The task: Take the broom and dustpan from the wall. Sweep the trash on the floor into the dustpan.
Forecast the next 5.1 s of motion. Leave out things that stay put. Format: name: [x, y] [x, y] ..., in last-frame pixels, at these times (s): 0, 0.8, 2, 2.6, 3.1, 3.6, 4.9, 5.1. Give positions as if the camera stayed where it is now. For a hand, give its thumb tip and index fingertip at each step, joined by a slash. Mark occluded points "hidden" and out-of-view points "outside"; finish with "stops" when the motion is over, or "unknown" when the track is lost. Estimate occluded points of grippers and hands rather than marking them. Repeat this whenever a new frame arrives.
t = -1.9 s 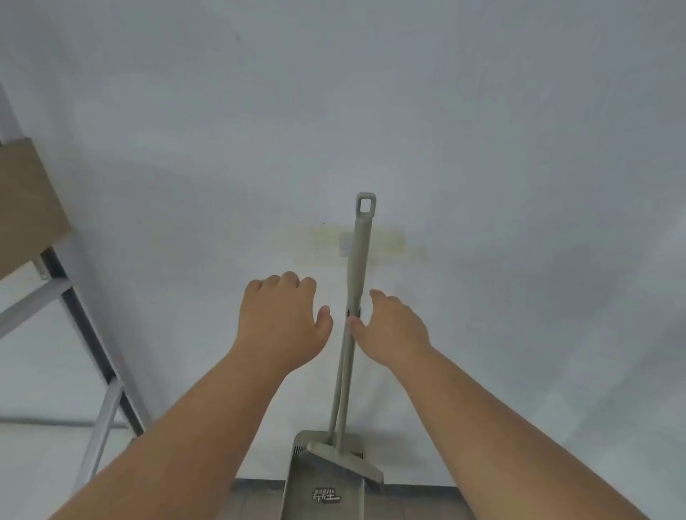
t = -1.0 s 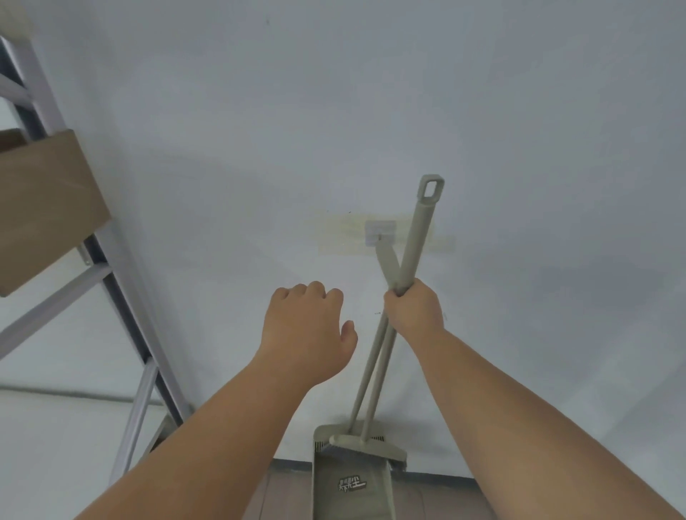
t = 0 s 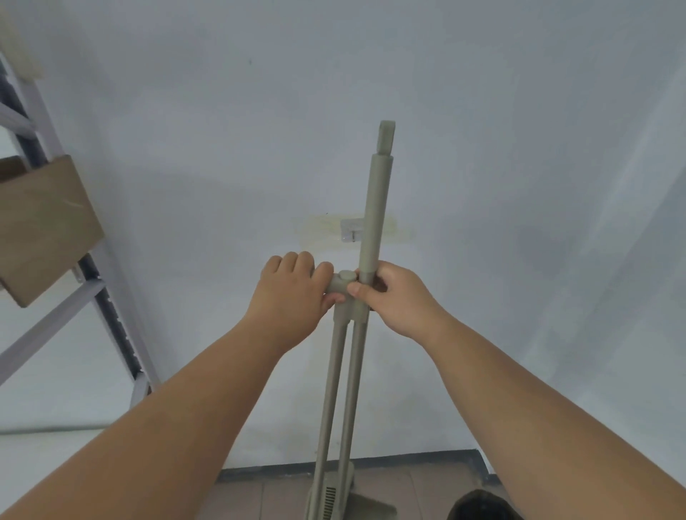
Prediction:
grey-green broom: [361, 319] [370, 369] outside outside outside hidden hidden hidden
grey-green long-handled dustpan: [334, 488] outside outside outside outside hidden hidden hidden
left hand: [339, 291]/[309, 287] [325, 351]/[300, 334] outside outside unknown
right hand: [348, 281]/[345, 275] [365, 327]/[368, 332] outside outside outside unknown

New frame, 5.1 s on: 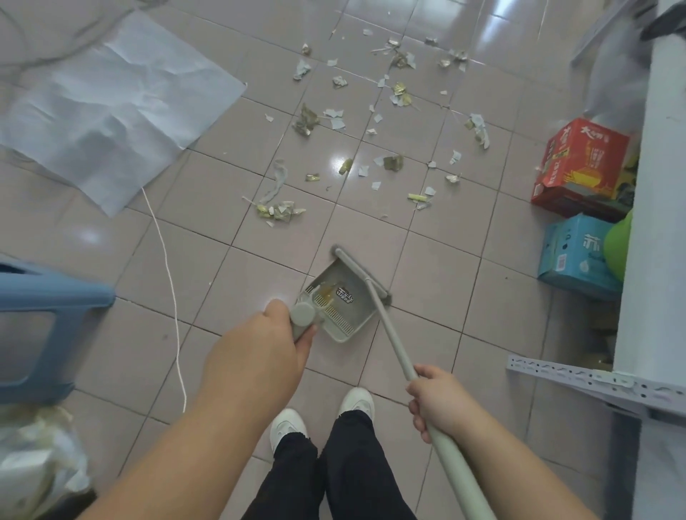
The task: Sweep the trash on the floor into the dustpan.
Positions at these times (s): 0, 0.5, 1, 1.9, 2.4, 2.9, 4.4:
grey-green broom: [397, 343] [313, 245] [275, 236] [248, 227] [244, 234] [249, 264] [377, 132]
grey-green long-handled dustpan: [339, 299] [209, 236] [149, 199] [100, 213] [116, 219] [110, 222] [278, 82]
crumpled yellow wrapper: [326, 293] [190, 241] [91, 224] [91, 224] [91, 224] hidden [262, 86]
clump of white and yellow paper scraps: [279, 211] [279, 211] [256, 203] [111, 211] [111, 211] [111, 211] [286, 92]
left hand: [314, 315]/[282, 328] [174, 254]/[143, 274] [112, 214]/[92, 236] [63, 234]/[41, 260] [83, 245]/[67, 268] [104, 247]/[87, 267] [240, 71]/[214, 89]
right hand: [414, 388]/[407, 363] [320, 265]/[317, 253] [281, 252]/[280, 242] [258, 240]/[254, 236] [255, 249]/[253, 239] [263, 278]/[259, 268] [387, 144]/[377, 148]

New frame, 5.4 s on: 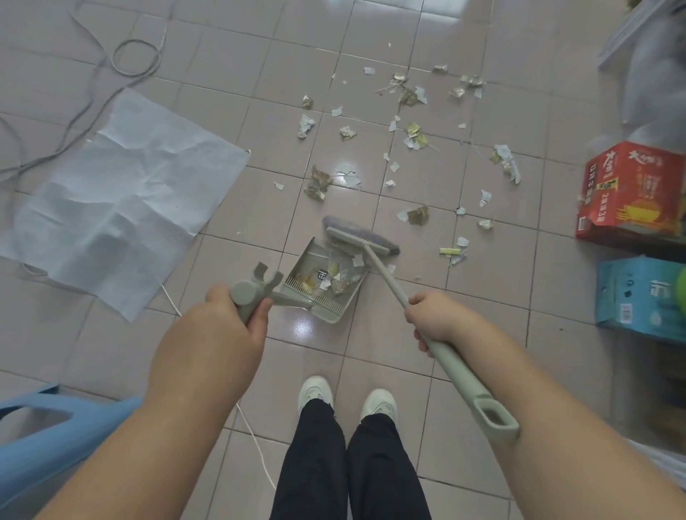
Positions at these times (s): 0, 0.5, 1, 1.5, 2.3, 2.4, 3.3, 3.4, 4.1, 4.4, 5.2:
grey-green broom: [401, 296] [430, 300] [434, 322] [382, 332] [357, 361] [375, 361] [543, 299] [536, 298] [557, 314] [543, 352] [530, 343]
grey-green long-handled dustpan: [324, 280] [319, 291] [285, 316] [270, 318] [246, 331] [248, 331] [463, 307] [482, 301] [522, 290] [520, 302] [449, 320]
crumpled yellow wrapper: [308, 282] [308, 282] [268, 315] [253, 319] hidden hidden hidden hidden hidden hidden hidden
clump of white and yellow paper scraps: [336, 279] [336, 279] [302, 310] [283, 316] hidden hidden hidden hidden hidden hidden hidden
yellow-green paper strip: [450, 251] [450, 251] [450, 251] [450, 251] [450, 251] [450, 251] [467, 256] [473, 257] [521, 282] stops
left hand: [264, 291]/[232, 313] [260, 299]/[230, 323] [237, 329]/[207, 352] [234, 333]/[205, 355] [236, 347]/[208, 367] [255, 359]/[222, 379] [453, 297]/[423, 308] [469, 289]/[438, 302] [491, 281]/[462, 299] [489, 283]/[460, 304] [416, 303]/[384, 322]
right hand: [413, 313]/[400, 308] [449, 323]/[432, 304] [451, 345]/[439, 332] [397, 348]/[388, 326] [373, 386]/[362, 359] [395, 390]/[384, 357] [558, 323]/[543, 321] [544, 320]/[534, 322] [565, 335]/[553, 337] [559, 377]/[543, 381] [545, 359]/[535, 362]

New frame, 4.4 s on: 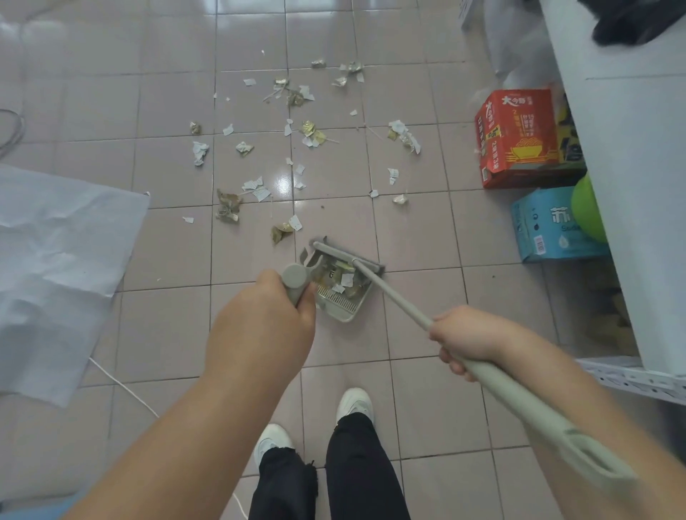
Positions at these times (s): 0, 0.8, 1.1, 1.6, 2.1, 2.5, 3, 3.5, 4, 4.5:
grey-green broom: [418, 316] [396, 313] [327, 265] [291, 300] [277, 297] [281, 287] [242, 336] [247, 327] [271, 341] [415, 220]
grey-green long-handled dustpan: [342, 284] [269, 325] [182, 343] [147, 323] [144, 312] [115, 335] [88, 365] [84, 372] [108, 336] [322, 194]
yellow-green paper strip: [344, 267] [344, 267] [194, 321] [143, 305] hidden hidden hidden hidden hidden hidden
left hand: [308, 274]/[282, 304] [226, 320]/[207, 347] [122, 344]/[112, 373] [112, 315]/[94, 343] [112, 310]/[96, 336] [73, 336]/[66, 362] [58, 376]/[35, 409] [60, 377]/[36, 410] [102, 356]/[83, 384] [308, 194]/[283, 217]
right hand: [433, 336]/[427, 343] [410, 325]/[406, 330] [348, 281]/[345, 290] [306, 316]/[309, 323] [289, 314]/[290, 319] [292, 304]/[294, 309] [256, 354]/[258, 363] [257, 342]/[256, 351] [282, 362]/[280, 354] [431, 239]/[421, 244]

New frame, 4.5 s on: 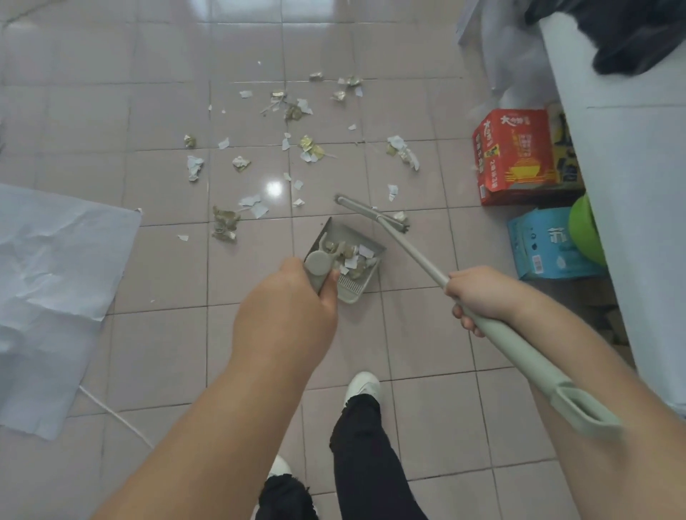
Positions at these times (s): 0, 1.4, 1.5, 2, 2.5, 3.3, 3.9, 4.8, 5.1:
grey-green broom: [433, 270] [423, 253] [428, 268] [467, 234] [444, 284] [439, 274] [309, 228] [277, 262] [308, 274]
grey-green long-handled dustpan: [347, 261] [398, 193] [398, 194] [394, 213] [383, 234] [356, 257] [187, 268] [143, 245] [156, 257]
left hand: [333, 262]/[306, 285] [397, 183]/[369, 202] [397, 183]/[371, 203] [376, 201]/[348, 227] [363, 237]/[340, 264] [336, 253]/[313, 282] [170, 264]/[148, 296] [148, 249]/[125, 276] [143, 262]/[129, 288]
right hand: [450, 292]/[438, 294] [431, 271]/[429, 270] [440, 288]/[436, 286] [485, 250]/[478, 250] [465, 300]/[460, 300] [461, 287]/[453, 289] [326, 242]/[323, 247] [292, 275]/[291, 279] [329, 288]/[323, 291]

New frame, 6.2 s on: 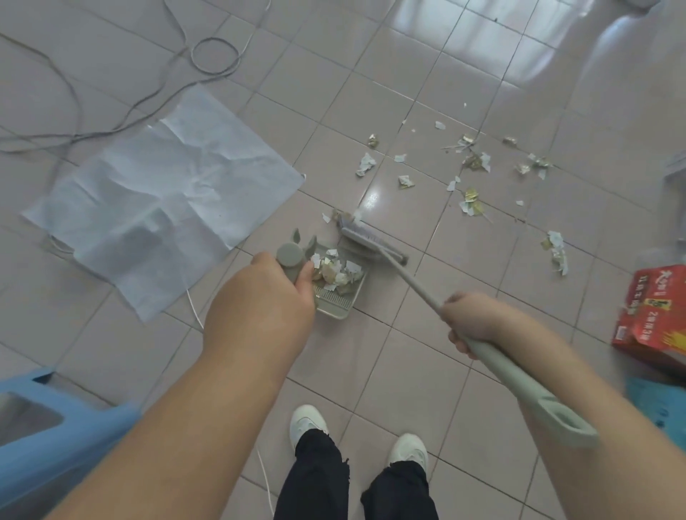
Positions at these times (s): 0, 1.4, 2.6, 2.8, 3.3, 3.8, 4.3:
grey-green broom: [429, 298] [451, 344] [405, 371] [420, 421] [423, 378] [406, 376] [321, 369]
grey-green long-handled dustpan: [333, 280] [332, 377] [340, 410] [332, 414] [335, 426] [260, 491] [194, 466]
left hand: [305, 255]/[276, 274] [285, 368]/[251, 390] [310, 427]/[275, 451] [311, 424]/[275, 450] [311, 433]/[275, 458] [214, 486]/[185, 518] [139, 506]/outside
right hand: [450, 315]/[441, 318] [470, 366]/[463, 368] [424, 388]/[416, 389] [451, 446]/[433, 436] [442, 397]/[432, 394] [425, 392]/[413, 389] [337, 379]/[333, 380]

